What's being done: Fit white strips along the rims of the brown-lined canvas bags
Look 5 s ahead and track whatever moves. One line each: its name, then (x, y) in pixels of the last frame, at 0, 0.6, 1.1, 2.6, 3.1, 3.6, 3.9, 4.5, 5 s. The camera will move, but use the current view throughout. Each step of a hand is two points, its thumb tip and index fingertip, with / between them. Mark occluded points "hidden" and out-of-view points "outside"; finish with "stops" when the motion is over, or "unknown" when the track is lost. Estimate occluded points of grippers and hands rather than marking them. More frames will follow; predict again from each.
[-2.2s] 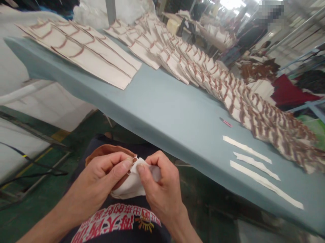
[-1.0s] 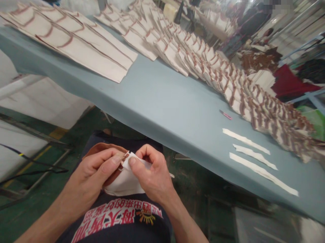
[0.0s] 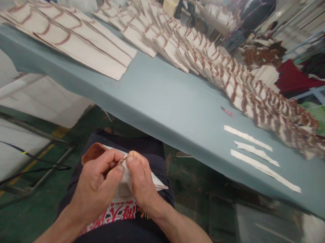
brown-lined canvas bag: (122, 175) (110, 177) (116, 163) (109, 166) (111, 174) (113, 177) (120, 176) (121, 179) hidden
white fabric strip: (126, 169) (129, 180) (126, 207) (117, 203) (119, 220) (122, 221) (120, 227) (128, 223) hidden
left hand: (123, 163)/(126, 173) (114, 158)/(112, 170) (108, 165)/(106, 184) (102, 165)/(120, 169) unknown
right hand: (124, 155)/(130, 169) (137, 139)/(130, 148) (98, 187)/(138, 170) (105, 164)/(126, 172) (120, 183)/(128, 189) (127, 179)/(132, 189) (122, 184)/(135, 190) (117, 185)/(133, 181) (122, 164)/(127, 157)

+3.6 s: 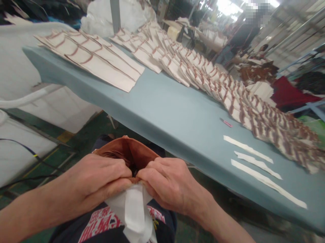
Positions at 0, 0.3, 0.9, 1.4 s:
brown-lined canvas bag: (127, 174) (133, 173) (135, 176) hidden
left hand: (128, 174)/(121, 191) (133, 178)/(117, 193) (132, 180)/(124, 201) unknown
right hand: (139, 176)/(142, 187) (136, 179)/(145, 187) (135, 177)/(144, 179) (137, 161)/(138, 158)

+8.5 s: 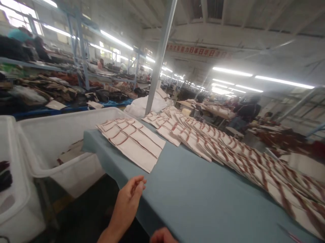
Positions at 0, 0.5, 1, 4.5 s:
brown-lined canvas bag: (139, 154) (133, 152) (135, 153) outside
fanned stack of canvas bags: (133, 138) (130, 137) (134, 138) (160, 165)

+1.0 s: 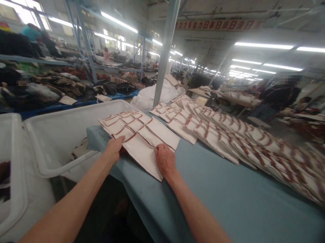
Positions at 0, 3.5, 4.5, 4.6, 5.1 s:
fanned stack of canvas bags: (140, 136) (173, 169) stops

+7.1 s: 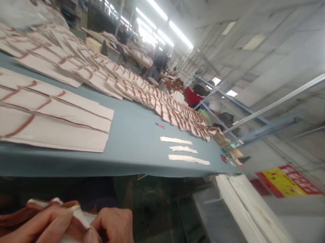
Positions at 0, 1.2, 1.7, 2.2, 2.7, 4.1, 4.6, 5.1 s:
brown-lined canvas bag: hidden hidden hidden hidden (84, 193) (85, 191) (96, 185) (100, 184)
stack of white fabric strips: (176, 140) (178, 138) (176, 138) (150, 145) (148, 143) (140, 144) (143, 141) (146, 141)

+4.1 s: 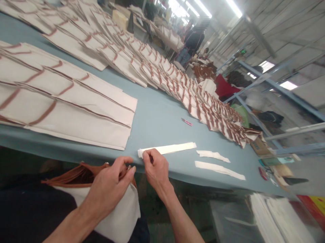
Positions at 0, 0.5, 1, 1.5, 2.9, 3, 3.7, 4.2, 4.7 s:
brown-lined canvas bag: (102, 199) (114, 192) (118, 191) (117, 193) (104, 194) (104, 194) (109, 185) (100, 208) outside
stack of white fabric strips: (168, 149) (173, 148) (177, 149) (176, 150) (167, 151) (168, 149) (170, 146) (150, 168) (150, 168)
white fabric strip: hidden hidden hidden hidden hidden (186, 142) (219, 137) (184, 160) hidden
left hand: (132, 168)/(132, 165) (143, 158)/(140, 163) (145, 156)/(140, 163) (138, 155)/(134, 160) (138, 166)/(146, 151) (137, 166)/(146, 151) (138, 167)/(144, 154) (131, 192)/(133, 197) outside/(109, 216)
right hand: (147, 153)/(144, 159) (149, 154)/(145, 162) (147, 157)/(148, 165) (158, 152)/(155, 161) unknown

